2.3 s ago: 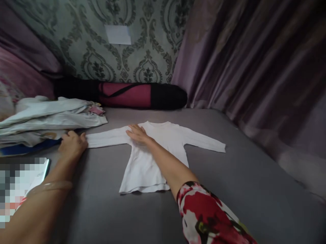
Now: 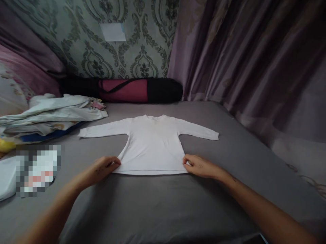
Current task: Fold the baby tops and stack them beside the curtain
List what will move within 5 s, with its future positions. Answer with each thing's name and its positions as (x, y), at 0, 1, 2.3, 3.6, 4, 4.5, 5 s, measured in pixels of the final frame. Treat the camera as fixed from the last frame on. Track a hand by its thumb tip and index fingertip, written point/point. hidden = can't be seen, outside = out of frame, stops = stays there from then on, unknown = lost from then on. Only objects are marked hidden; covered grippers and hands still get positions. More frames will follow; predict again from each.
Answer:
left hand: (120, 164)/(120, 167) (177, 150)/(176, 141) (195, 209)/(197, 184) (128, 134)/(126, 134) (126, 130)/(125, 130) (125, 132)/(125, 132) (124, 135)/(123, 131)
right hand: (186, 167)/(184, 167) (184, 134)/(180, 134) (166, 153)/(165, 141) (132, 143)/(133, 135) (126, 145)/(133, 134) (122, 154)/(125, 141) (107, 211)/(97, 201)

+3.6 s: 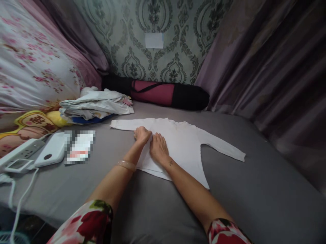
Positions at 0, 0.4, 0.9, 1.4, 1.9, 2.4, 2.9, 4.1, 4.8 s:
left hand: (149, 133)/(147, 133) (148, 129)/(147, 128) (147, 131)/(146, 130) (146, 134)/(145, 130) (171, 159)/(169, 145) (161, 173)/(164, 154) (141, 170)/(150, 159) (164, 120)/(164, 121) (164, 119)/(165, 120)
right hand: (153, 142)/(154, 135) (147, 144)/(154, 134) (143, 151)/(146, 139) (127, 201)/(119, 189) (176, 150)/(177, 141) (167, 188)/(161, 170) (196, 208)/(186, 186) (188, 124)/(187, 126) (189, 123)/(187, 125)

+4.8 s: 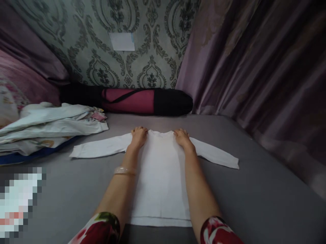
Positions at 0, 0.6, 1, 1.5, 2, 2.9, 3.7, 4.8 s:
white long-sleeved baby top: (161, 167) (161, 167) (161, 167) (160, 167) (157, 168) (157, 168) (157, 168) (158, 174)
left hand: (146, 132)/(148, 132) (146, 131)/(149, 136) (144, 130)/(146, 130) (142, 131)/(140, 129) (158, 135)/(152, 129) (157, 134)/(150, 129) (149, 165)/(148, 150) (154, 219)/(165, 202)
right hand: (175, 132)/(173, 134) (172, 133)/(171, 134) (172, 133)/(171, 131) (175, 132)/(174, 129) (163, 134)/(168, 128) (160, 135)/(165, 129) (159, 172)/(159, 157) (213, 223)/(204, 229)

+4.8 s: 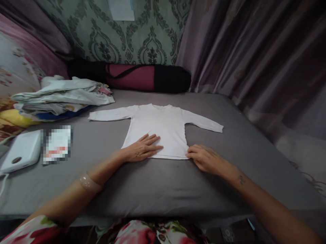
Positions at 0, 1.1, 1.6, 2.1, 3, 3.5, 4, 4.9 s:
left hand: (154, 154)/(163, 148) (150, 142)/(151, 135) (184, 149)/(184, 137) (197, 181)/(198, 160) (184, 119)/(181, 111) (185, 120)/(182, 110) (186, 123)/(183, 109) (147, 100)/(152, 108)
right hand: (194, 157)/(188, 161) (188, 127)/(183, 123) (196, 121)/(192, 121) (188, 119)/(184, 116) unknown

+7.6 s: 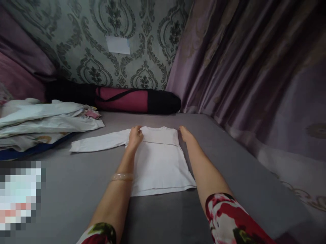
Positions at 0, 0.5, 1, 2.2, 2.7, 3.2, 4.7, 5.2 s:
left hand: (140, 130)/(143, 127) (151, 137)/(152, 133) (153, 138)/(151, 134) (198, 196)/(194, 176) (209, 215)/(201, 186) (150, 174)/(145, 160) (122, 133)/(123, 128) (84, 141)/(76, 144)

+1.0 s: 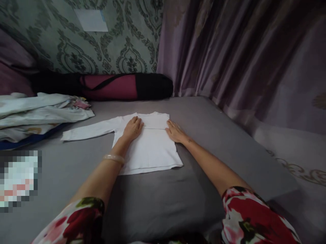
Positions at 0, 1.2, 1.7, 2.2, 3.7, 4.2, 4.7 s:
left hand: (143, 124)/(142, 120) (182, 174)/(182, 157) (190, 189)/(187, 165) (137, 157)/(134, 145) (111, 121)/(112, 116) (76, 131)/(69, 134) (66, 115)/(67, 116)
right hand: (166, 129)/(167, 122) (177, 141)/(177, 144) (172, 131)/(171, 131) (156, 148)/(155, 137) (147, 121)/(149, 114) (125, 121)/(125, 120) (116, 123)/(120, 117)

